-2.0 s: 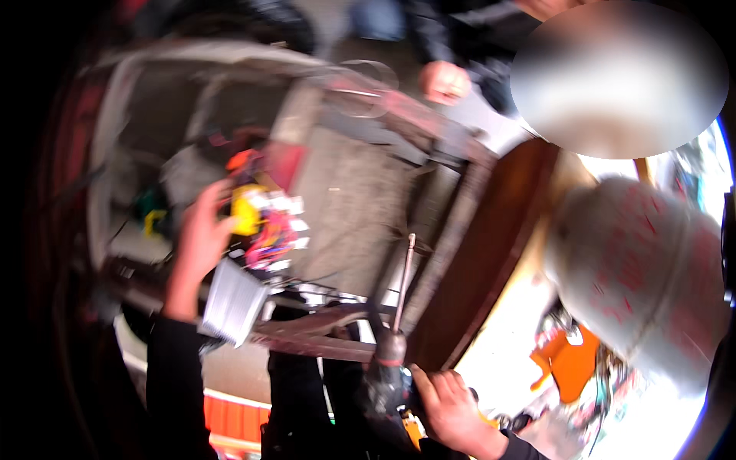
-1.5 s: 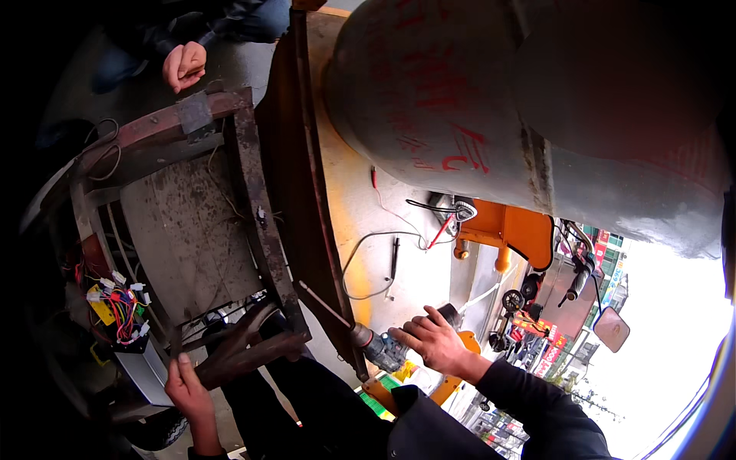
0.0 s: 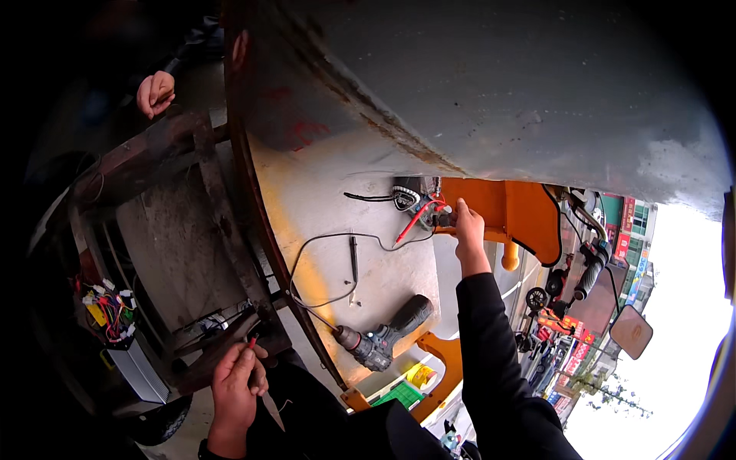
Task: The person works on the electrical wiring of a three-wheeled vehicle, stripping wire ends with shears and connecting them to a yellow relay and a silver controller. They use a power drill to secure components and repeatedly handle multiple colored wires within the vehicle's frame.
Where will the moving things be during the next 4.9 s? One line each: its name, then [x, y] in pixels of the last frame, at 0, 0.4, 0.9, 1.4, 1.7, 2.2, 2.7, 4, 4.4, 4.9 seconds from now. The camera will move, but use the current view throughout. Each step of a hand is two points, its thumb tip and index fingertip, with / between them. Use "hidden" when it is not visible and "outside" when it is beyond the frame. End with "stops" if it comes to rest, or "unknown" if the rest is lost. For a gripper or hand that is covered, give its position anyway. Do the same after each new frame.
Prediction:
short pink wire with red tip: [253, 348] [228, 362] [270, 359] [359, 417] [345, 417] [310, 361] [333, 380] [396, 409] [407, 407] [415, 376]
handheld multimeter: [430, 214] [417, 200] [418, 207] stops
red test probe with lead: [412, 223] [412, 223] [367, 233] [392, 376] [387, 362] [417, 326] [443, 313] [458, 357] [459, 360] [486, 335]
black test probe with lead: [353, 258] [353, 258] [349, 244] [359, 388] [356, 382] [241, 349] [305, 376] [411, 388] [421, 386] [419, 387]
left hand: [247, 349]/[260, 358] [227, 367]/[236, 362] [263, 356]/[266, 340] [332, 390]/[333, 369] [331, 387]/[328, 373] [217, 379]/[230, 378] [277, 393]/[278, 387] [396, 365]/[399, 364] [413, 363]/[411, 354] [413, 362]/[409, 354]
right hand: [460, 199]/[451, 209] [423, 216]/[428, 215] [343, 247]/[354, 249] [366, 382]/[362, 373] [367, 366]/[365, 359] [414, 311]/[402, 309] [422, 313]/[407, 314] [412, 365]/[410, 358] [415, 366]/[409, 356] [439, 335]/[430, 327]

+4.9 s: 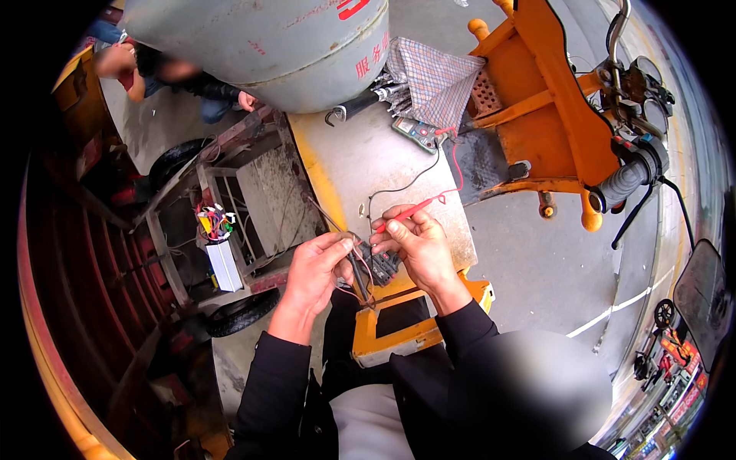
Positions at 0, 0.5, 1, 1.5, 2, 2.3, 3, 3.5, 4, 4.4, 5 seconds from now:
short pink wire with red tip: [360, 263] [366, 265] [364, 268] [362, 267] [365, 261] [341, 295] [325, 311] [296, 317] [310, 296] [317, 306] [327, 285]
red test probe with lead: [403, 215] [391, 220] [389, 221] [387, 221] [399, 219] [361, 266] [409, 193] [416, 192] stops
black test probe with lead: [358, 274] [360, 275] [358, 276] [357, 274] [349, 270] [342, 265] [378, 188] stops
left hand: [350, 241]/[359, 240] [353, 243]/[361, 242] [351, 243]/[360, 241] [347, 245]/[357, 244] [332, 240]/[340, 240] [326, 245]/[334, 240] [305, 280]/[316, 276] [260, 288]/[267, 271] [307, 303]/[308, 299] [321, 317]/[316, 306] [298, 306]/[299, 300]
right hand: [386, 225]/[381, 218] [381, 225]/[377, 221] [373, 228]/[372, 222] [368, 229]/[369, 225] [396, 214]/[383, 214] [358, 283]/[356, 282] [420, 199]/[433, 192] [321, 322]/[326, 325] [312, 297]/[314, 289] [323, 309]/[336, 306] [357, 246]/[369, 273]

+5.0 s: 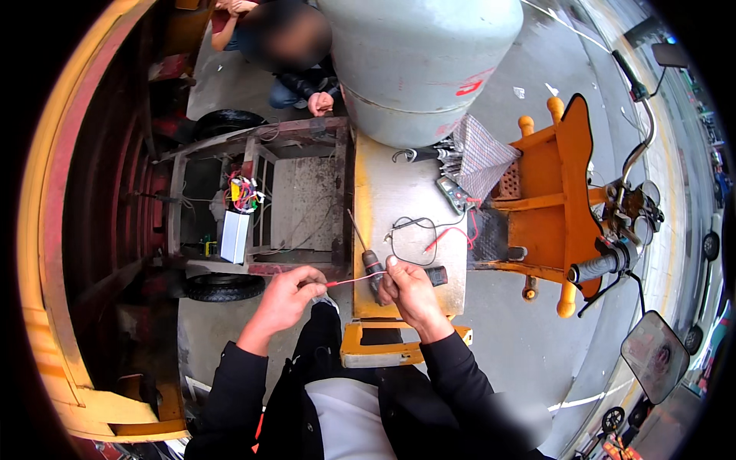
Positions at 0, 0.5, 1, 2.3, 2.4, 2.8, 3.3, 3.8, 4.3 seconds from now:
short pink wire with red tip: [354, 279] [359, 272] [381, 267] [267, 252] [267, 252] [254, 224] [260, 229] [260, 235] [237, 187]
large metal shears: hidden hidden hidden [265, 128] [265, 127] [270, 147] [298, 242] [305, 236] [304, 217]
left hand: [321, 289]/[321, 285] [326, 283]/[328, 291] [359, 291]/[355, 285] [255, 247]/[259, 244] [257, 247]/[261, 243] [250, 223]/[255, 220] [258, 220]/[262, 220] [255, 219]/[258, 220] [241, 190]/[239, 189]
right hand: [392, 257]/[393, 282] [396, 260]/[396, 273] [416, 254]/[411, 258] [274, 131]/[268, 124] [273, 130]/[269, 125] [265, 157]/[276, 159] [292, 258]/[305, 242] [296, 253]/[309, 241] [295, 237]/[305, 234]

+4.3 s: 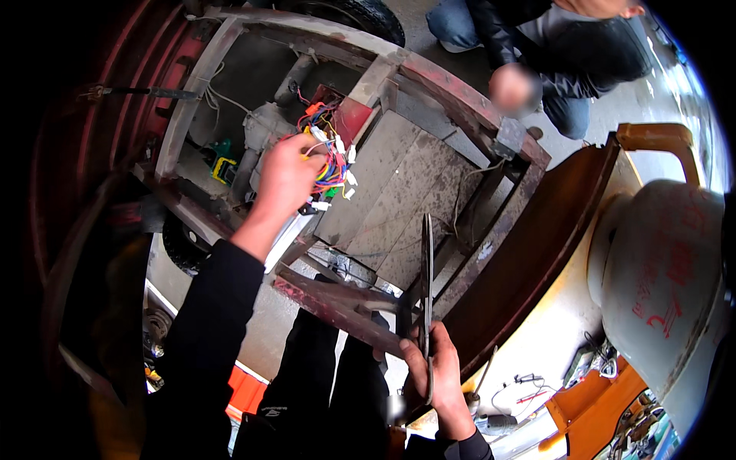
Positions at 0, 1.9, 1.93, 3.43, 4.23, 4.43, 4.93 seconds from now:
short pink wire with red tip: [315, 146] [328, 210] [328, 210] [306, 210] [307, 218] [305, 217] [288, 217]
large metal shears: [428, 308] [363, 274] [362, 274] [361, 243] [346, 258] [387, 264] [415, 264]
left hand: [323, 160]/[317, 150] [336, 212]/[339, 206] [336, 212]/[339, 207] [321, 174]/[330, 177] [334, 198]/[325, 196] [326, 185]/[299, 194] [289, 170]/[299, 168]
right hand: [403, 346]/[416, 337] [344, 299]/[353, 294] [343, 298]/[352, 293] [359, 279]/[379, 265] [339, 285]/[351, 283] [370, 267]/[375, 272] [385, 278]/[386, 287]

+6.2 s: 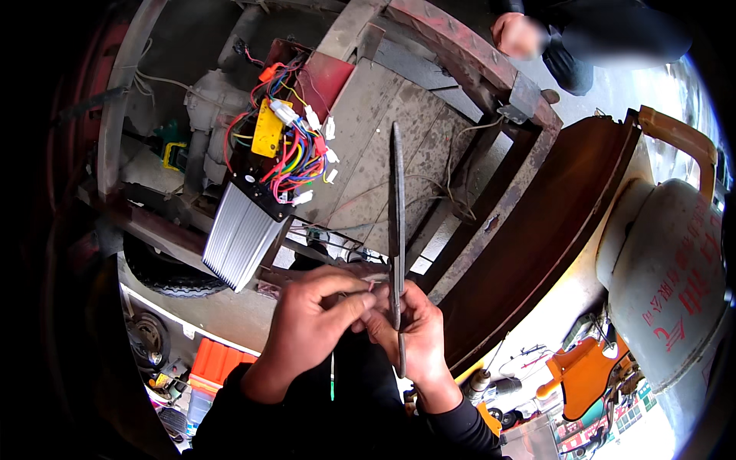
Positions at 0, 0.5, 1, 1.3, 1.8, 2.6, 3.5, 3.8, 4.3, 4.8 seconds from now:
short pink wire with red tip: [369, 289] [325, 243] [318, 238] [336, 242] [357, 263] [319, 259] [317, 250] [333, 266] [353, 296] [354, 291]
large metal shears: [397, 259] [398, 307] [386, 302] [386, 308] [421, 301] [386, 319] [463, 292] [475, 297] [561, 303] [543, 320]
left hand: [367, 297]/[366, 282] [323, 250]/[327, 242] [316, 247]/[320, 239] [352, 270]/[329, 260] [351, 279]/[312, 295] [323, 273]/[333, 275] [310, 271]/[330, 269] [301, 277]/[313, 276] [341, 307]/[341, 302] [340, 270]/[338, 267]
right hand: [364, 312]/[370, 296] [404, 351]/[421, 327] [407, 344]/[421, 317] [399, 350]/[412, 330] [405, 336]/[412, 325] [408, 355]/[420, 331] [435, 327]/[437, 328] [462, 334]/[489, 319] [541, 325]/[560, 313] [362, 293]/[361, 286]

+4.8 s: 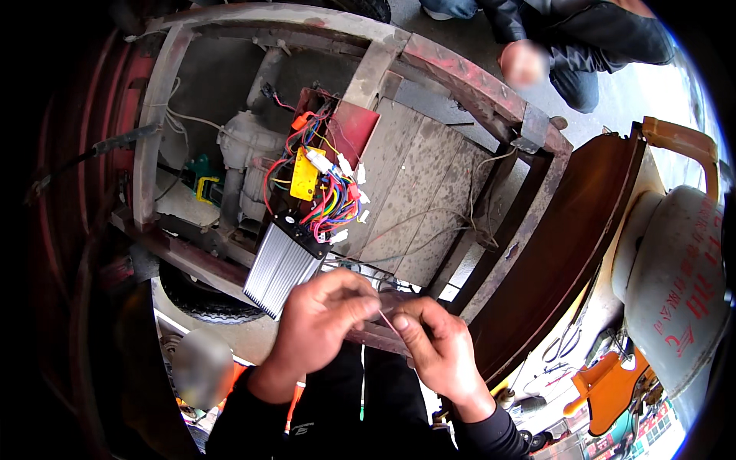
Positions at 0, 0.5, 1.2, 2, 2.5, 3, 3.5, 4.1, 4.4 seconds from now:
short pink wire with red tip: [388, 320] [394, 315] [302, 269] [308, 285] [310, 288] [314, 286] [317, 288] stops
left hand: [376, 302]/[373, 299] [318, 231]/[315, 211] [281, 275]/[282, 268] [294, 280]/[287, 271] [301, 275]/[299, 266] [298, 286]/[298, 272] [305, 284]/[308, 295] [305, 286]/[305, 280] [306, 290]/[309, 285]
right hand: [395, 321]/[393, 315] [391, 262]/[385, 268] [310, 274]/[323, 270] [316, 302]/[322, 298] [323, 309]/[325, 303] [326, 308]/[329, 300] [329, 306]/[330, 302] [332, 304]/[333, 298] [330, 303]/[332, 295]

